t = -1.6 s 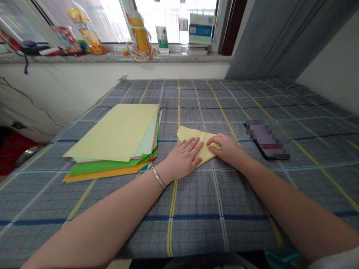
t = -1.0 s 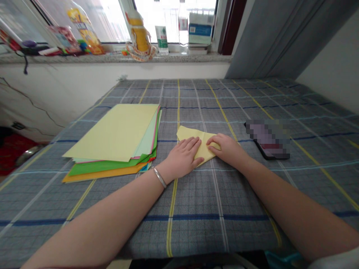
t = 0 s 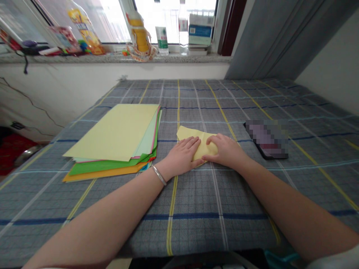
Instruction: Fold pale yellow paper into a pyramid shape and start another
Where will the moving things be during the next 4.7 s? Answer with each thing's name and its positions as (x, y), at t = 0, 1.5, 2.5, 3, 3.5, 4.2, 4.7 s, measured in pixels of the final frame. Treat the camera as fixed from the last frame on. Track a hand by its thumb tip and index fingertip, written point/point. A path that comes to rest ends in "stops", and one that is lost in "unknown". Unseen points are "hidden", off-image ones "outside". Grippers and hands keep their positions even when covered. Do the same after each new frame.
left hand: (205, 161)/(200, 140) (198, 165)/(200, 140) (199, 164)/(207, 152) (198, 165)/(206, 152) (198, 165)/(205, 153) (192, 165)/(200, 159) (193, 163)/(198, 157)
right hand: (204, 157)/(208, 146) (210, 156)/(213, 143) (218, 152)/(227, 150) (224, 151)/(231, 152) (229, 149)/(235, 149) (218, 148)/(218, 145) (208, 157)/(207, 160)

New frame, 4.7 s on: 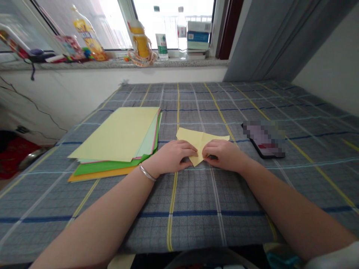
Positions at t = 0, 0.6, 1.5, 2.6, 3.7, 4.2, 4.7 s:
folded pale yellow paper: (201, 144) (202, 140) (200, 140) (201, 139) (202, 140) (202, 137) (199, 135)
left hand: (193, 164)/(198, 157) (200, 152)/(196, 154) (199, 155)/(194, 156) (202, 154)/(198, 154) (198, 150)/(198, 152) (192, 145)/(191, 147) (181, 135)/(179, 138)
right hand: (207, 157)/(206, 160) (203, 150)/(203, 153) (204, 151)/(203, 156) (205, 150)/(203, 154) (211, 148)/(207, 151) (217, 142)/(213, 143) (220, 139)/(220, 143)

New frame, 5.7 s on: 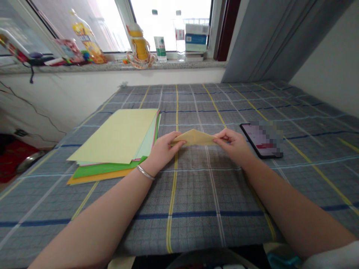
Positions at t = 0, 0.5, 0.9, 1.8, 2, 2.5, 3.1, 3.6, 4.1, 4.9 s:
folded pale yellow paper: (196, 138) (198, 147) (199, 153) (199, 153) (197, 154) (198, 155) (197, 152) (199, 148) (199, 150) (199, 152)
left hand: (185, 141)/(183, 139) (181, 140)/(182, 140) (182, 145)/(185, 141) (189, 151)/(191, 144) (192, 154)/(197, 150) (198, 173)/(198, 144) (196, 169)/(198, 148) (195, 160)/(199, 156) (194, 158)/(194, 157) (192, 155)/(186, 155)
right hand: (213, 140)/(215, 142) (214, 139)/(214, 136) (215, 146)/(213, 144) (211, 149)/(205, 146) (204, 157)/(194, 150) (205, 171)/(194, 152) (205, 169)/(199, 160) (207, 157)/(207, 160) (204, 160)/(207, 159) (207, 148)/(211, 151)

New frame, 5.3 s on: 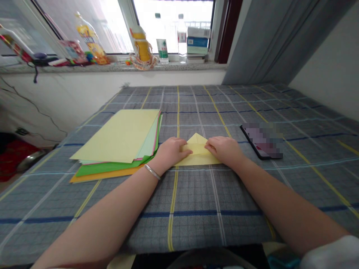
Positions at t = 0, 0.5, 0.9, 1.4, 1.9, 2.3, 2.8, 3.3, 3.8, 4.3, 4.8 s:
left hand: (191, 152)/(186, 150) (190, 149)/(188, 145) (190, 147)/(187, 145) (194, 150)/(195, 147) (203, 163)/(209, 147) (205, 167)/(209, 150) (205, 168)/(211, 152) unknown
right hand: (207, 146)/(209, 148) (206, 145)/(208, 147) (203, 146)/(205, 146) (203, 145)/(205, 145) (207, 144)/(208, 144) (222, 144)/(220, 142) (222, 149)/(222, 141) (222, 150)/(222, 143) (227, 150)/(227, 145) (216, 141)/(215, 140) (204, 151)/(208, 135)

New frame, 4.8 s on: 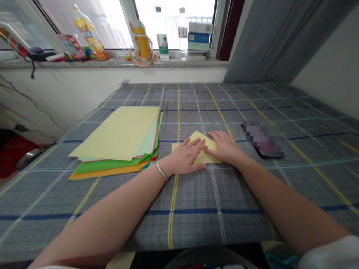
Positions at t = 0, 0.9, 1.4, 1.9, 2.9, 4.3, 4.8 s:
left hand: (207, 168)/(206, 147) (206, 166)/(210, 153) (206, 166)/(210, 153) (206, 166)/(209, 153) (188, 154)/(192, 155) (164, 152)/(169, 159) unknown
right hand: (204, 149)/(208, 133) (219, 149)/(225, 131) (228, 149)/(226, 132) (216, 143)/(211, 132) (214, 149)/(206, 136) (226, 148)/(214, 137) (230, 147)/(216, 140)

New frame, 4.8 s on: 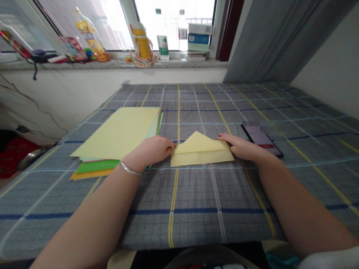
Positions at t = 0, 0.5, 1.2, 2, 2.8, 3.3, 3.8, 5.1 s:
folded pale yellow paper: (200, 150) (201, 150) (207, 134) (213, 131) (211, 128) (203, 131) (202, 144) (203, 152)
right hand: (229, 147)/(216, 140) (211, 145)/(214, 142) (225, 130)/(224, 133) (209, 136)/(210, 140) (228, 125)/(242, 109) (230, 123)/(225, 125) (219, 137)/(219, 135) (218, 145)/(218, 143)

